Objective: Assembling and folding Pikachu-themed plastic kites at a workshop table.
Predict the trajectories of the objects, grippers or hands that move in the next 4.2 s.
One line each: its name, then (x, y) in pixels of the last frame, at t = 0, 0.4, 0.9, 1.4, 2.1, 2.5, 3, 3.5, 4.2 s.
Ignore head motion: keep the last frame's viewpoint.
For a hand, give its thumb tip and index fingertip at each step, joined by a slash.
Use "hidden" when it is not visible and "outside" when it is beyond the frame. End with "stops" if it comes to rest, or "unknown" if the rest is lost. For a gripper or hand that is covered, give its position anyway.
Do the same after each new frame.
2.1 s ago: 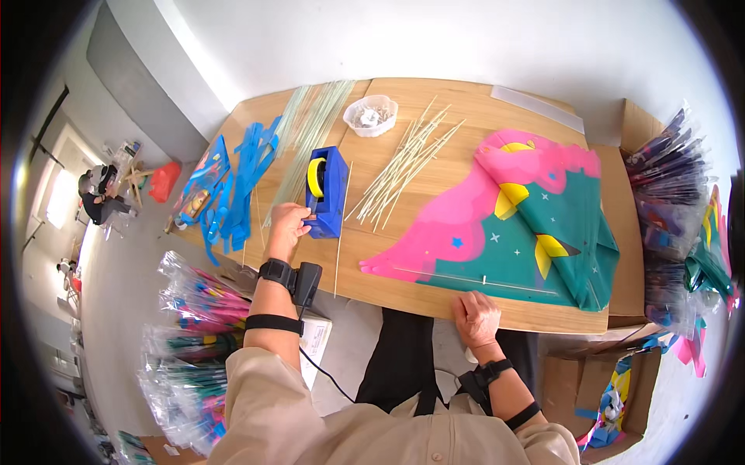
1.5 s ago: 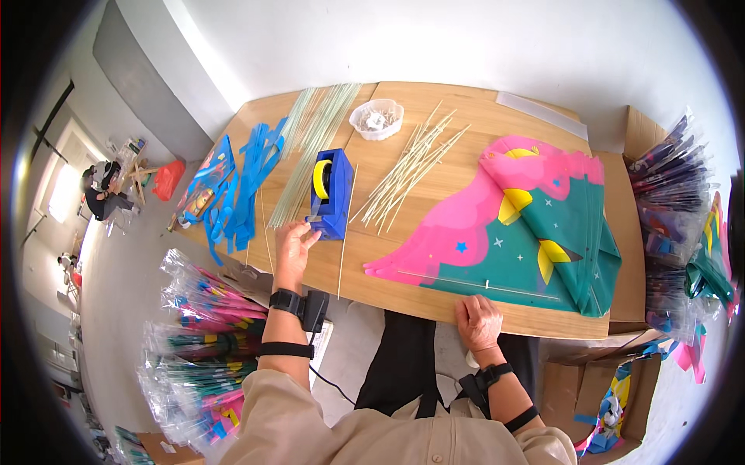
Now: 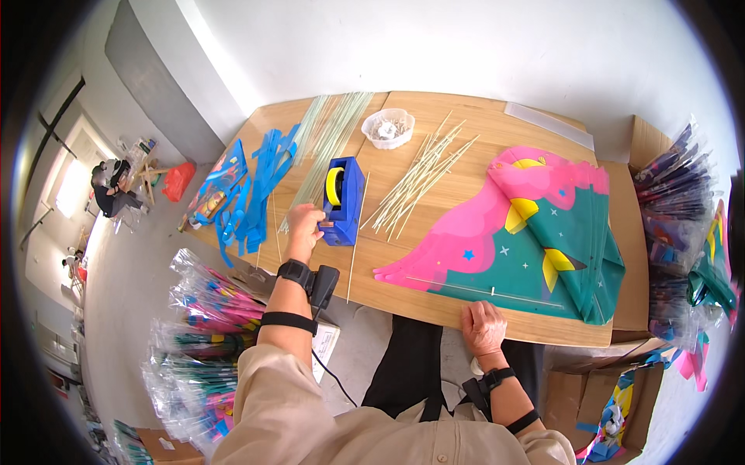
strip of clear tape: (326, 220) (324, 230) (323, 231) (331, 242) (456, 280) (491, 286) (494, 286) (495, 287) (489, 286)
left hand: (323, 215)/(314, 204) (321, 232)/(309, 226) (327, 233)/(321, 233) (335, 244)/(326, 247) (450, 282)/(445, 274) (482, 284)/(478, 279) (486, 283)/(484, 282) stops
right hand: (469, 308)/(474, 312) (470, 308)/(476, 313) (470, 307)/(477, 314) (470, 306)/(476, 313) (503, 317)/(505, 318) (515, 312)/(517, 313) (510, 313)/(511, 310) (502, 317)/(508, 299) (493, 313)/(504, 297)

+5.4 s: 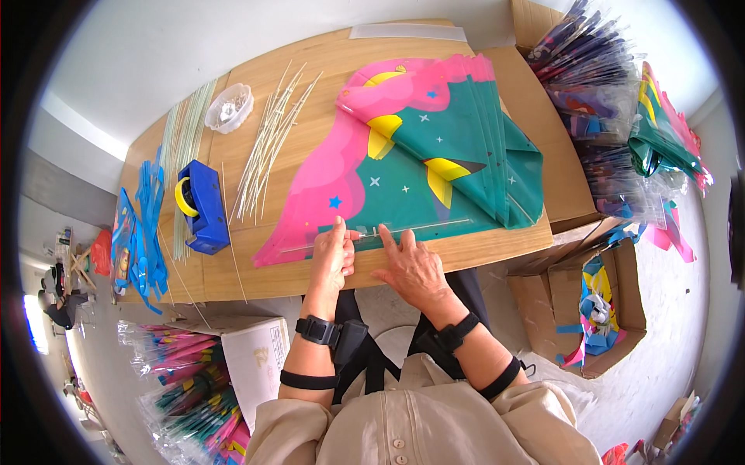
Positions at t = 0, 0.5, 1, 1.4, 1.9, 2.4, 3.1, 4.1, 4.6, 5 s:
thin kite stick with white connector: hidden hidden hidden hidden hidden hidden hidden hidden (266, 145) (296, 170)
left hand: (338, 213)/(357, 237) (343, 215)/(358, 237) (349, 220)/(356, 236) (349, 221)/(355, 240) (375, 257)/(360, 221) (339, 266)/(317, 236) (276, 249)/(269, 251) (251, 182)/(250, 182) (242, 190)/(243, 189) (277, 234)/(276, 231)
right hand: (380, 274)/(386, 228) (378, 278)/(373, 233) (377, 279)/(372, 236) (376, 278)/(370, 234) (387, 272)/(396, 223) (404, 267)/(419, 219) (411, 265)/(425, 220) (489, 163)/(499, 170) (487, 170)/(497, 167) (468, 196)/(471, 185)

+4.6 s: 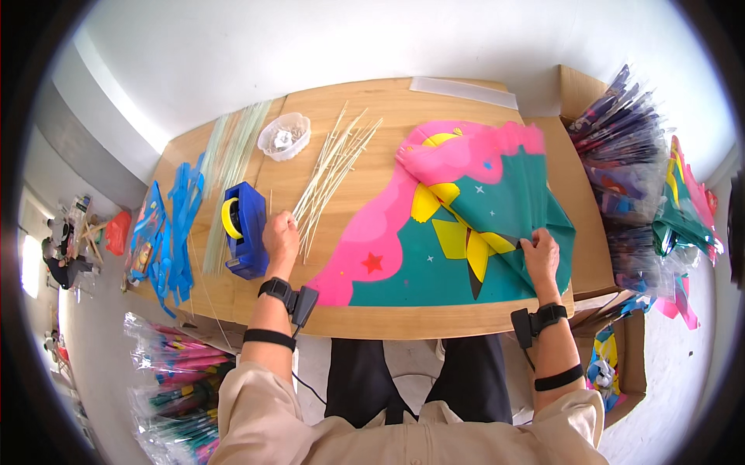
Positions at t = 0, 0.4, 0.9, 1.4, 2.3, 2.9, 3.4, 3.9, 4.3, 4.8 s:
thin kite stick with white connector: (320, 184) (349, 216) (309, 170) (307, 152) (400, 285) (401, 297) stops
left hand: (290, 223)/(291, 222) (320, 274)/(319, 271) (293, 209)/(294, 211) (305, 189)/(301, 191) (363, 291)/(365, 290) (388, 303)/(388, 299) (391, 304)/(395, 300) stops
right hand: (525, 242)/(534, 240) (507, 267)/(511, 257) (471, 292)/(471, 290) (470, 293)/(472, 290) (463, 293)/(467, 286) (443, 300)/(447, 298) (445, 302)/(450, 299) (447, 302)/(450, 297) (451, 299)/(451, 296) (433, 297)/(434, 296)

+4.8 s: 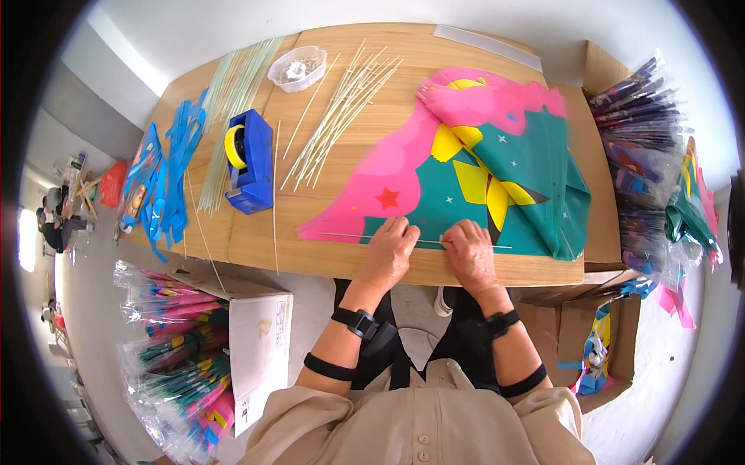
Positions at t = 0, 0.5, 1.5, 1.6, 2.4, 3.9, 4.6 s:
stack of pink and green Pikachu kite sheets: (475, 170) (475, 170) (475, 170) (475, 170) (475, 170) (495, 160) (499, 160)
thin kite stick with white connector: (419, 241) (415, 240) (406, 249) (404, 262) (411, 275) hidden hidden
left hand: (406, 243)/(411, 238) (382, 239)/(386, 236) (385, 251)/(388, 246) (383, 261)/(386, 257) (381, 272)/(383, 270) (352, 253)/(355, 246) (409, 210)/(399, 179)
right hand: (448, 242)/(450, 240) (442, 241)/(442, 238) (432, 259)/(432, 252) (431, 269)/(432, 264) (438, 277)/(446, 247) (568, 171)/(576, 159) (542, 193)/(550, 184)

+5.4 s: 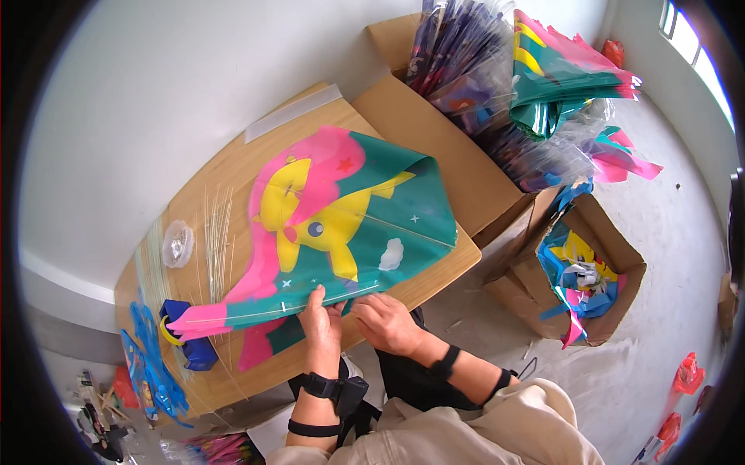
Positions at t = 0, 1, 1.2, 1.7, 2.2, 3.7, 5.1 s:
stack of pink and green Pikachu kite sheets: (332, 230) (328, 223) (329, 222) (328, 210) (322, 217) (315, 238) (342, 225)
left hand: (323, 286)/(315, 277) (285, 264)/(289, 256) (272, 241)/(279, 234) (266, 230)/(271, 220) (256, 257)/(256, 247) (223, 321)/(219, 311) (311, 332)/(305, 322)
right hand: (364, 323)/(357, 310) (471, 208)/(425, 208) (469, 185)/(442, 190) (430, 223)/(445, 214) (426, 183)/(431, 180) (436, 193)/(439, 196) (436, 58)/(445, 58)

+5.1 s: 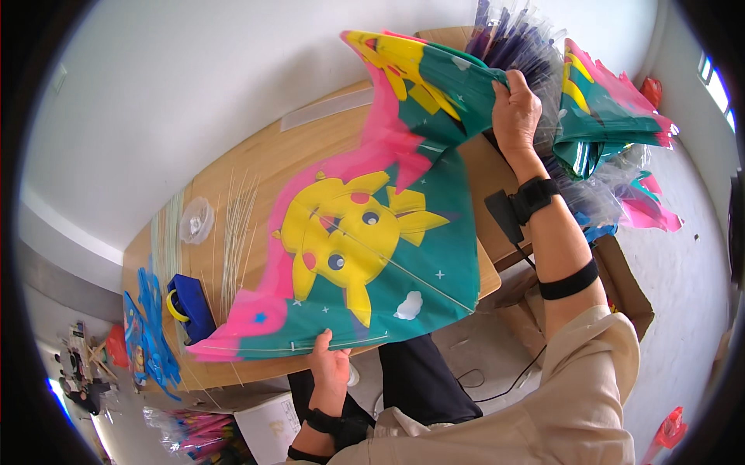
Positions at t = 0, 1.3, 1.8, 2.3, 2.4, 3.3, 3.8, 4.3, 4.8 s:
stack of pink and green Pikachu kite sheets: (378, 232) (358, 258) (358, 257) (358, 256) (357, 257) (349, 261) (345, 273) (343, 290) (349, 306)
left hand: (327, 331)/(322, 320) (341, 346)/(360, 343) (361, 352)/(380, 361) (340, 320)/(329, 305) (329, 316)/(324, 299) (233, 359)/(238, 348) (236, 404)/(236, 388) (268, 414)/(272, 412) (298, 456)/(299, 440)
right hand: (495, 84)/(504, 85) (430, 295)/(442, 286) (412, 245)/(416, 241) (392, 307)/(365, 296) (391, 315)/(363, 304) (402, 346)/(388, 332) (426, 328)/(415, 315) (401, 373)/(392, 379) (398, 347)/(394, 331)

